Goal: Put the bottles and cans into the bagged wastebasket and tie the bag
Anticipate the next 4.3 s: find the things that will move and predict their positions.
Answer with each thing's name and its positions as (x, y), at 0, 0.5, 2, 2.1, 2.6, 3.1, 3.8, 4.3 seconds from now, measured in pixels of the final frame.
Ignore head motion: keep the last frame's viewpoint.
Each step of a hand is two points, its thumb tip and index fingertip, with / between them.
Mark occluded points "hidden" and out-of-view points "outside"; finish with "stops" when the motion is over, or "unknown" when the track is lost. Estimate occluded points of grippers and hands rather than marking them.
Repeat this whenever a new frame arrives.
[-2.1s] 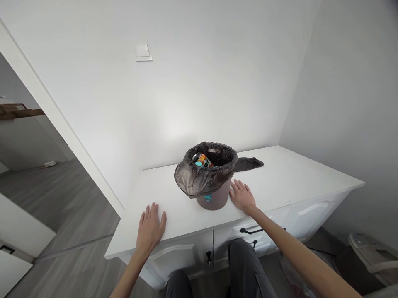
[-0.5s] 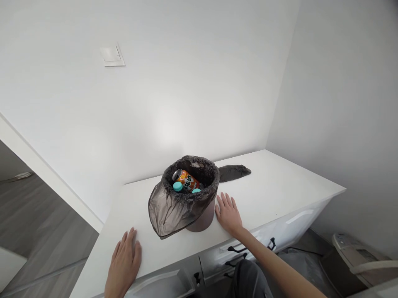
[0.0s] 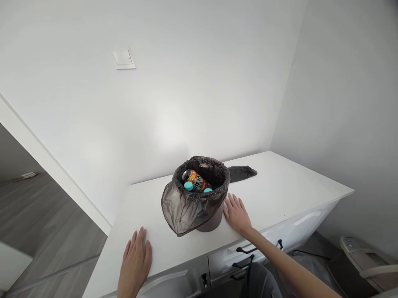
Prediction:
left hand: (148, 244)/(145, 229) (156, 199)/(166, 201) (131, 162)/(119, 148) (131, 166)/(121, 154) (129, 203)/(136, 205) (177, 173)/(185, 163) (184, 160)/(178, 169) (200, 168)/(199, 170)
right hand: (225, 207)/(224, 197) (227, 172)/(222, 180) (253, 163)/(262, 174) (260, 169)/(269, 176) unknown

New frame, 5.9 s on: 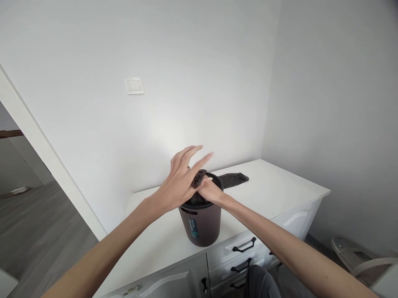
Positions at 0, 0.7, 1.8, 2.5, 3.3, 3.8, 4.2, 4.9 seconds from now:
left hand: (203, 179)/(215, 162) (202, 189)/(199, 185) (199, 184)/(197, 197) (197, 179)/(194, 190) (192, 173)/(199, 185) (189, 160)/(196, 161) (188, 160)/(196, 163) (184, 171)/(184, 176)
right hand: (186, 176)/(184, 185) (201, 168)/(197, 186) (187, 169)/(190, 182) (201, 182)/(199, 179) (210, 177)/(194, 177) (202, 174)/(185, 168) (198, 170)/(195, 162) (205, 186)/(204, 182)

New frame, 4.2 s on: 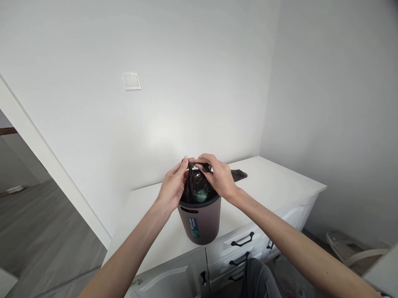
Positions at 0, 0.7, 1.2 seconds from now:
left hand: (188, 157)/(196, 159) (184, 168)/(183, 173) (191, 158)/(188, 169)
right hand: (198, 166)/(195, 159) (205, 183)/(203, 178) (210, 178)/(211, 176)

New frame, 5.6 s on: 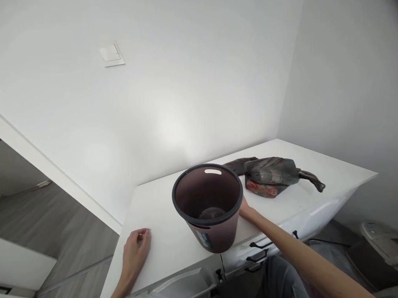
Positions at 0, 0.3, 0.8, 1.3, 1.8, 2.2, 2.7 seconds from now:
empty dark trash bag: (238, 166) (238, 166) (238, 173) (248, 207) (267, 231) (253, 256) (252, 272)
left hand: (148, 230)/(147, 232) (147, 231)/(147, 234) (147, 233)/(146, 234) (149, 240)/(150, 239) (172, 266)/(174, 259) outside/(240, 278) outside

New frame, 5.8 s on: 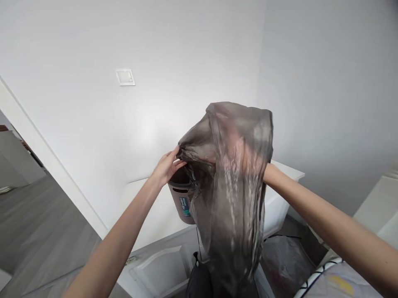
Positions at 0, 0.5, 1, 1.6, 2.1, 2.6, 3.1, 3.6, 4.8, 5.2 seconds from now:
empty dark trash bag: (230, 186) (214, 186) (200, 186) (194, 188) (188, 185) (188, 183) (187, 187) (187, 190) hidden (180, 188)
left hand: (184, 147)/(182, 150) (221, 199)/(226, 181) (183, 174)/(180, 174) (180, 192)/(166, 161) (163, 182)/(162, 172) unknown

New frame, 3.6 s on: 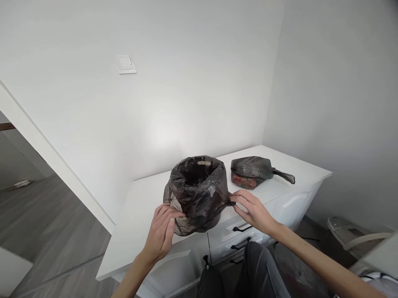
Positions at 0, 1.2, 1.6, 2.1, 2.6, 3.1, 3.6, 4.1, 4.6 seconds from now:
empty dark trash bag: (198, 192) hidden (190, 193) (194, 164) (217, 152) (226, 147) stops
left hand: (172, 221)/(184, 217) (158, 214)/(162, 220) (160, 215)/(163, 220) (160, 213)/(164, 220) stops

